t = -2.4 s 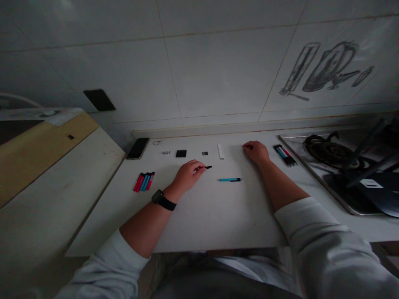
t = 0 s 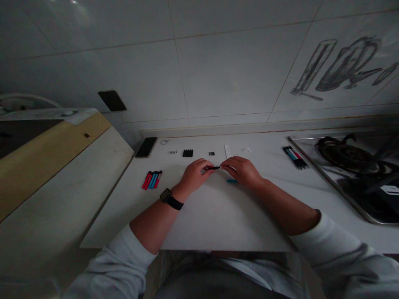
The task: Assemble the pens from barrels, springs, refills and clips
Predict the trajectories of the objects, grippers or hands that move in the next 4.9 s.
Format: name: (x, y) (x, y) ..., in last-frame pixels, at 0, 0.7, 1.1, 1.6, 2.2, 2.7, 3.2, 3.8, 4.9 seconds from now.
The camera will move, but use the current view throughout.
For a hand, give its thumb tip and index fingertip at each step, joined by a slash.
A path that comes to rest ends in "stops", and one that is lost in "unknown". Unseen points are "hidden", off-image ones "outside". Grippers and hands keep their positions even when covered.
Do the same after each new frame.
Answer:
blue pen barrel with black clip: (233, 181) (233, 181) (233, 181) (233, 181) (233, 181) (233, 181) (233, 173) (233, 164) (227, 167)
right hand: (223, 167)/(220, 168) (233, 170)/(230, 171) (237, 169)/(232, 171) (252, 158)/(249, 158) (259, 153)/(258, 154) (258, 151)/(257, 151) (222, 173)/(220, 168) (229, 167)/(227, 166) (227, 170)/(223, 168)

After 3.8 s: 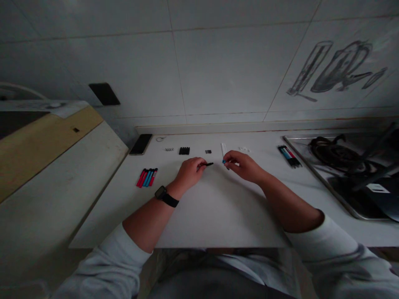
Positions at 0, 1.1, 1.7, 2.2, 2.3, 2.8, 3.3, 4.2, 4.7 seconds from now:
blue pen barrel with black clip: (229, 162) (224, 165) (223, 166) (225, 161) (224, 163) (231, 166) (234, 171) hidden hidden
black pen grip section with refill: (207, 164) (207, 166) (207, 167) (207, 169) (207, 169) (207, 168) (206, 168) (211, 171) (210, 168)
left hand: (205, 167)/(207, 166) (204, 168)/(207, 167) (204, 169)/(207, 167) (204, 170)/(206, 169) (204, 170)/(206, 169) (203, 169)/(206, 168) (203, 170)/(205, 168) (210, 174)/(214, 172) (209, 170)/(211, 168)
right hand: (225, 165)/(224, 164) (223, 168)/(220, 166) (224, 168)/(220, 166) (225, 160)/(226, 159) (224, 162)/(225, 160) (230, 167)/(227, 166) (234, 173)/(231, 172) (214, 175)/(215, 175) (219, 169)/(218, 169)

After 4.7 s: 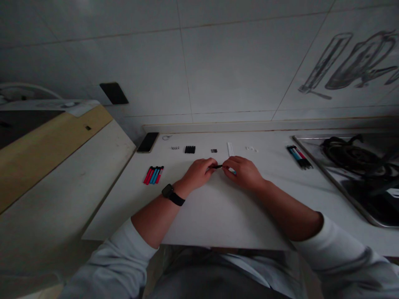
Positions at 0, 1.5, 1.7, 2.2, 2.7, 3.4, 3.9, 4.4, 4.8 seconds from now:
small grey pen plunger: hidden (222, 159) (225, 162) (225, 169) (224, 166) (223, 162) (228, 159) (231, 157) (231, 157)
left hand: (214, 170)/(217, 167) (207, 164)/(209, 163) (207, 165)/(209, 163) (207, 165)/(209, 164) (208, 166)/(210, 164) (213, 165)/(215, 163) (216, 169)/(219, 166) (213, 165)/(215, 163) (213, 165)/(215, 163)
right hand: (225, 168)/(223, 169) (223, 157)/(221, 157) (227, 158)/(223, 159) (229, 167)/(227, 167) (225, 168)/(224, 169) (224, 161)/(221, 162) (224, 160)/(222, 161) (237, 156)/(232, 154) (239, 157)/(234, 156)

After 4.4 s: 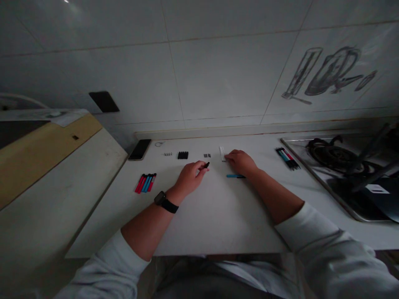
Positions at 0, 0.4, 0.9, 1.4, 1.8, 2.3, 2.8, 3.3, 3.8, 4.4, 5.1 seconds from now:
blue pen barrel with black clip: (235, 176) (235, 176) (235, 176) (235, 176) (235, 176) (235, 176) (234, 176) (233, 176) (232, 176) (231, 159) (230, 159)
right hand: (230, 160)/(225, 158) (232, 161)/(227, 160) (233, 162)/(228, 162) (227, 168)/(225, 169) (232, 167)/(231, 168) (223, 163)/(219, 165) (220, 168)/(215, 169) (218, 168)/(212, 158) (231, 178)/(230, 176) (227, 159)/(226, 158) (226, 160)/(224, 159)

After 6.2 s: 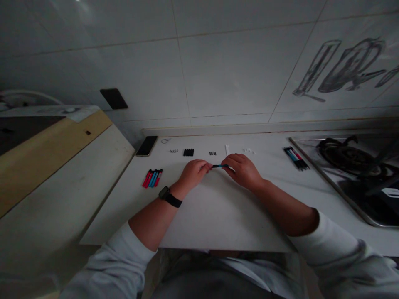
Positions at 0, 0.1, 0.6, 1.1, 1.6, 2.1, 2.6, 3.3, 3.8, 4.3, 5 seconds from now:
blue pen barrel with black clip: (227, 167) (227, 167) (227, 167) (228, 165) (228, 166) (227, 167) (227, 166) (226, 156) (244, 150) (249, 146) (313, 131)
black pen grip section with refill: (214, 166) (214, 166) (213, 166) (214, 164) (215, 165) (214, 166) (214, 165) (212, 162) (242, 165) (244, 161) (301, 140)
left hand: (210, 165)/(211, 171) (210, 166)/(211, 170) (209, 164)/(208, 169) (211, 168)/(210, 165) (212, 167)/(210, 167) (209, 164)/(209, 172) (211, 165)/(210, 167) (210, 164)/(210, 166) (207, 161)/(212, 161) (209, 163)/(214, 165) (211, 166)/(215, 167)
right hand: (223, 167)/(221, 167) (223, 166)/(221, 167) (222, 167)/(221, 166) (223, 166)/(221, 166) (223, 166)/(222, 165) (222, 168)/(221, 166) (223, 166)/(222, 165) (227, 157)/(227, 155) (245, 142)/(247, 138) (251, 139)/(255, 136) (322, 120)/(330, 120)

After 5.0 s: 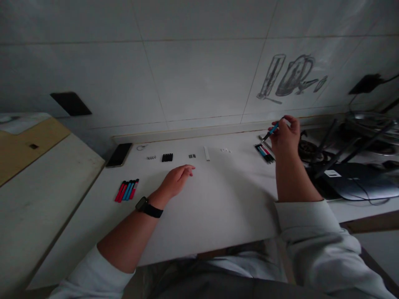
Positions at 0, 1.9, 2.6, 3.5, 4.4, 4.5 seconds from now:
blue pen barrel with black clip: (275, 129) hidden hidden (259, 151) stops
red pen barrel with black clip: (134, 189) (134, 189) (134, 189) hidden hidden (144, 188)
left hand: (190, 169)/(195, 169) (193, 171)/(196, 173) (195, 174)/(197, 175) (160, 157)/(157, 164) unknown
right hand: (279, 120)/(285, 119) (259, 149)/(262, 149) (246, 134)/(246, 135) (202, 177)/(204, 179) stops

